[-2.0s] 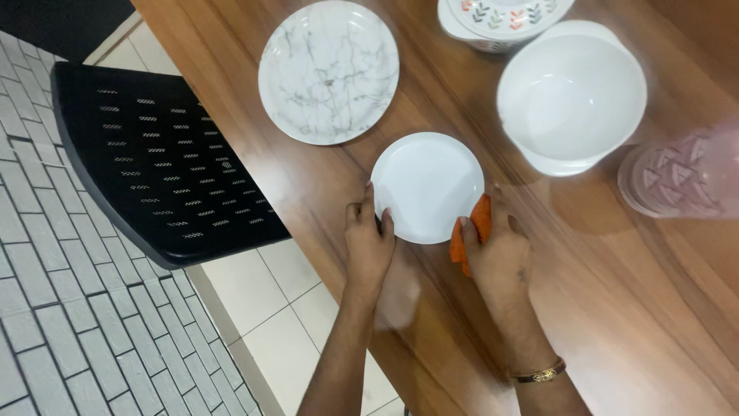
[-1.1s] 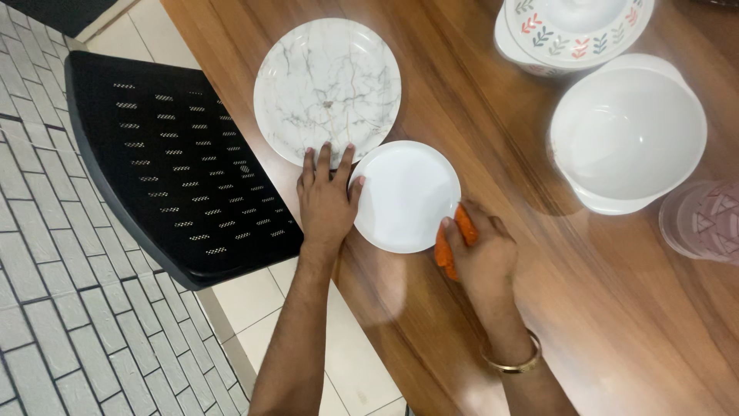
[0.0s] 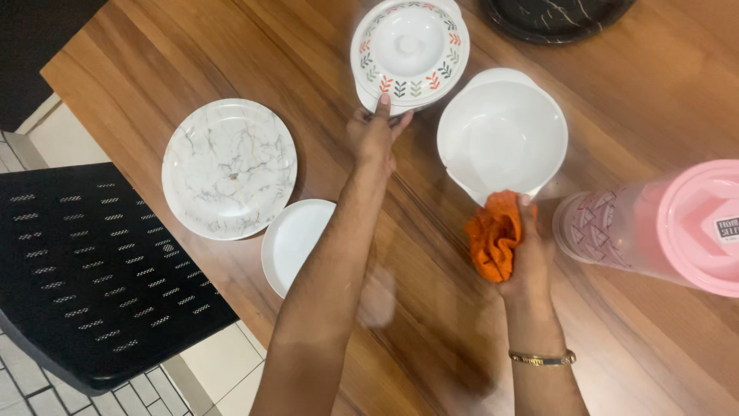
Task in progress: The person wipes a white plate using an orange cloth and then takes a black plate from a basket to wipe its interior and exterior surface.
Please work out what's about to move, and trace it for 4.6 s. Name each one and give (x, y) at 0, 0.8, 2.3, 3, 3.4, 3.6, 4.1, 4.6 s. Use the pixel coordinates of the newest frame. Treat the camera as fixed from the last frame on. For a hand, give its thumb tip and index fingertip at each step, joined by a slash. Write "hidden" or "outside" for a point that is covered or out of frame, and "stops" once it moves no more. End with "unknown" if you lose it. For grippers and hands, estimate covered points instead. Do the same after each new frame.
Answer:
orange cloth: (495, 236) (597, 355) (566, 362) (371, 94) (412, 154) (402, 183) (437, 327) (646, 410)
lidded casserole with leaf pattern: (409, 51) (372, 64) (372, 64) (373, 33) (443, 85) (445, 116) (463, 118) (463, 118)
white two-handled bowl: (502, 139) (502, 139) (535, 209) (558, 219) stops
left hand: (385, 97)/(383, 105) (550, 289)/(484, 210) (511, 278)/(517, 258) (362, 97)/(349, 36) (405, 130)/(423, 95) (404, 156)/(397, 112) (359, 223)/(341, 196) (589, 391)/(628, 363)
right hand: (527, 196)/(504, 195) (608, 334)/(639, 338) (562, 340)/(589, 330) (357, 85)/outside (402, 125)/(438, 88) (398, 150)/(437, 118) (423, 314)/(468, 269) (631, 377)/(719, 375)

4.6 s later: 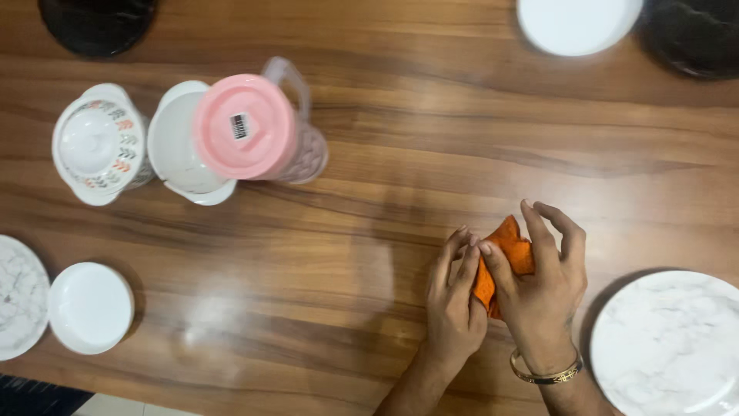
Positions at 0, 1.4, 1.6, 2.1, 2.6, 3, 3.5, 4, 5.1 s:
orange cloth: (501, 263) outside outside outside outside outside outside outside outside
left hand: (473, 276)/(473, 236) outside outside outside outside outside outside outside outside
right hand: (483, 245)/(524, 204) outside outside outside outside outside outside outside outside

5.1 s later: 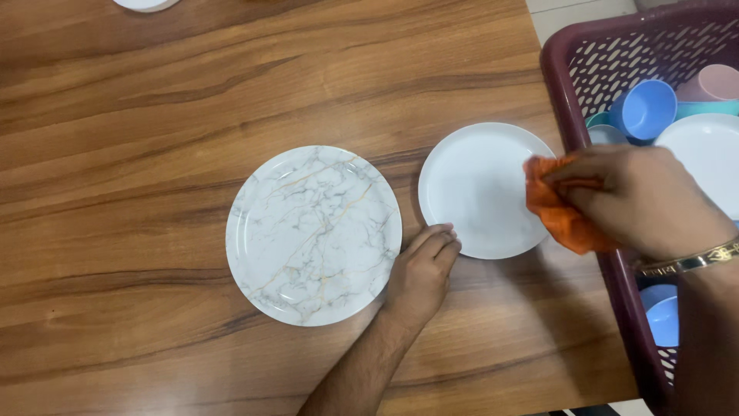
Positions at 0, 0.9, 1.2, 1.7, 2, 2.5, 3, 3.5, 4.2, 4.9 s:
orange cloth: (563, 202) (560, 160) (459, 219) (555, 245) (507, 255) (466, 264) (473, 263) (484, 261) (514, 251) (517, 314)
white plate with ringed underside: (488, 191) (503, 197) (495, 191) (506, 207) (503, 194) (484, 199) (479, 203) (481, 203) (481, 198) (465, 180)
left hand: (445, 257)/(458, 245) (443, 250)/(456, 240) (447, 248)/(454, 241) (445, 247)/(457, 240) (459, 237)/(436, 206) (430, 218)/(423, 201) (428, 219)/(420, 204) (424, 227)/(418, 211) (422, 220)/(411, 197) (419, 218)/(402, 192)
right hand: (561, 183)/(547, 174) (564, 154)/(532, 149) (470, 206)/(434, 182) (547, 234)/(540, 231) (519, 253)/(509, 231) (478, 261)/(477, 237) (485, 248)/(481, 242) (454, 278)/(441, 247) (488, 257)/(473, 240) (498, 324)/(481, 305)

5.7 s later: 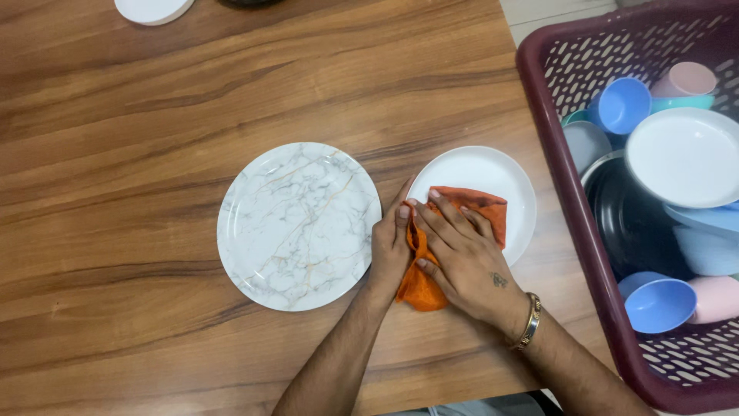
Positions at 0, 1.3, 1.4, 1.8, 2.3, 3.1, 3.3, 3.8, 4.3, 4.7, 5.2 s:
orange cloth: (448, 243) (491, 265) (498, 226) (447, 256) (583, 219) (452, 267) (455, 234) (462, 278) (478, 222) (438, 259) (484, 260)
white plate with ringed underside: (471, 211) (476, 226) (481, 232) (481, 234) (491, 235) (466, 230) (471, 229) (457, 220) (470, 231) (479, 233) (463, 224)
left hand: (406, 208)/(415, 183) (416, 212)/(420, 189) (422, 216)/(427, 193) (407, 229)/(416, 188) (414, 242)/(439, 202) (390, 217)/(460, 217) (398, 216)/(451, 206) (382, 215)/(444, 205) (403, 215)/(449, 206) (408, 217)/(454, 212) (393, 210)/(445, 198)
right hand: (418, 263)/(415, 215) (498, 272)/(483, 241) (506, 233)/(495, 203) (445, 292)/(439, 242) (556, 231)/(559, 192) (417, 307)/(415, 248) (421, 251)/(420, 206) (442, 294)/(442, 252) (462, 208)/(482, 168) (407, 281)/(408, 238) (464, 255)/(483, 216)

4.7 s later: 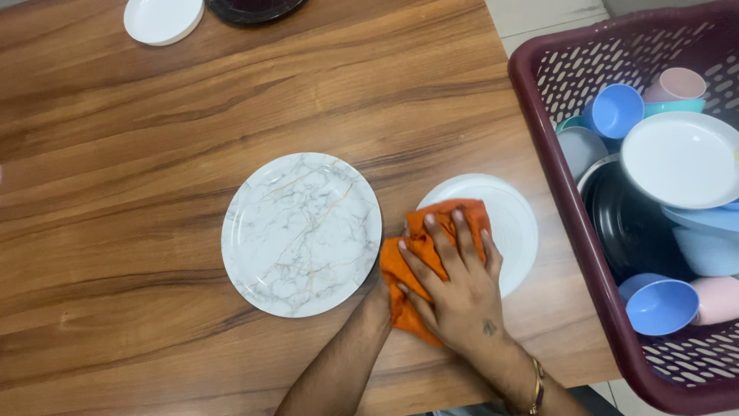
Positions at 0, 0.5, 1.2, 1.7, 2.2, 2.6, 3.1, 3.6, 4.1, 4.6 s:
orange cloth: (433, 263) (478, 264) (475, 255) (436, 238) (506, 225) (515, 217) (516, 222) (473, 223) (501, 208) (495, 208)
white plate with ringed underside: (473, 238) (458, 230) (448, 225) (472, 242) (451, 218) (466, 198) (454, 218) (432, 184) (436, 199) (449, 168)
left hand: (404, 224)/(448, 218) (389, 218)/(439, 204) (378, 215)/(429, 201) (404, 233)/(440, 214) (375, 228)/(428, 204) (401, 242)/(452, 215) (390, 233)/(394, 192) (386, 229)/(375, 205) (365, 216)/(384, 197) (431, 242)/(430, 210)
right hand: (403, 287)/(402, 244) (459, 260)/(475, 221) (457, 248)/(471, 208) (404, 247)/(409, 208) (511, 193)/(505, 183) (537, 188)/(526, 174) (517, 189)/(515, 176) (500, 196)/(488, 184) (503, 173)/(495, 165) (520, 179)/(507, 165)

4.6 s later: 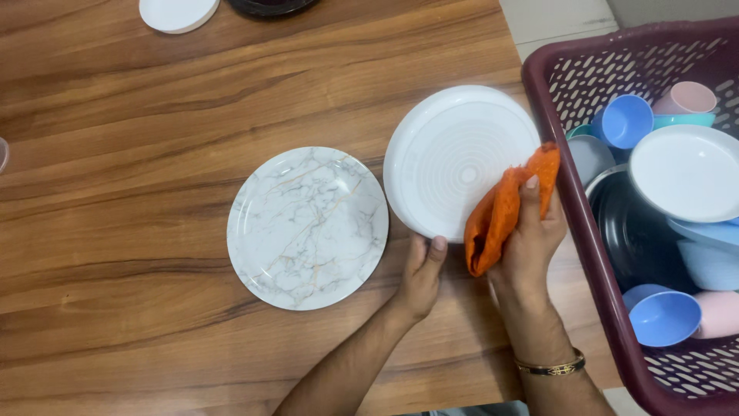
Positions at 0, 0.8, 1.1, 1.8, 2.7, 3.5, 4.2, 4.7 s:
orange cloth: (508, 208) (514, 216) (522, 216) (481, 230) (505, 221) (515, 227) (471, 228) (490, 210)
white plate with ringed underside: (463, 165) (463, 178) (479, 165) (443, 172) (464, 160) (478, 172) (431, 178) (430, 203)
left hand: (440, 239)/(440, 208) (402, 226)/(411, 205) (427, 221)/(433, 197) (399, 240)/(399, 202) (445, 240)/(438, 202) (451, 247)/(448, 216) (402, 234)/(370, 204) (362, 193)/(366, 163)
right hand: (536, 179)/(523, 165) (540, 187)/(518, 183) (543, 188)/(542, 177) (513, 204)/(493, 186) (529, 192)/(516, 182) (539, 200)/(529, 186) (489, 203)/(483, 187) (497, 180)/(491, 171)

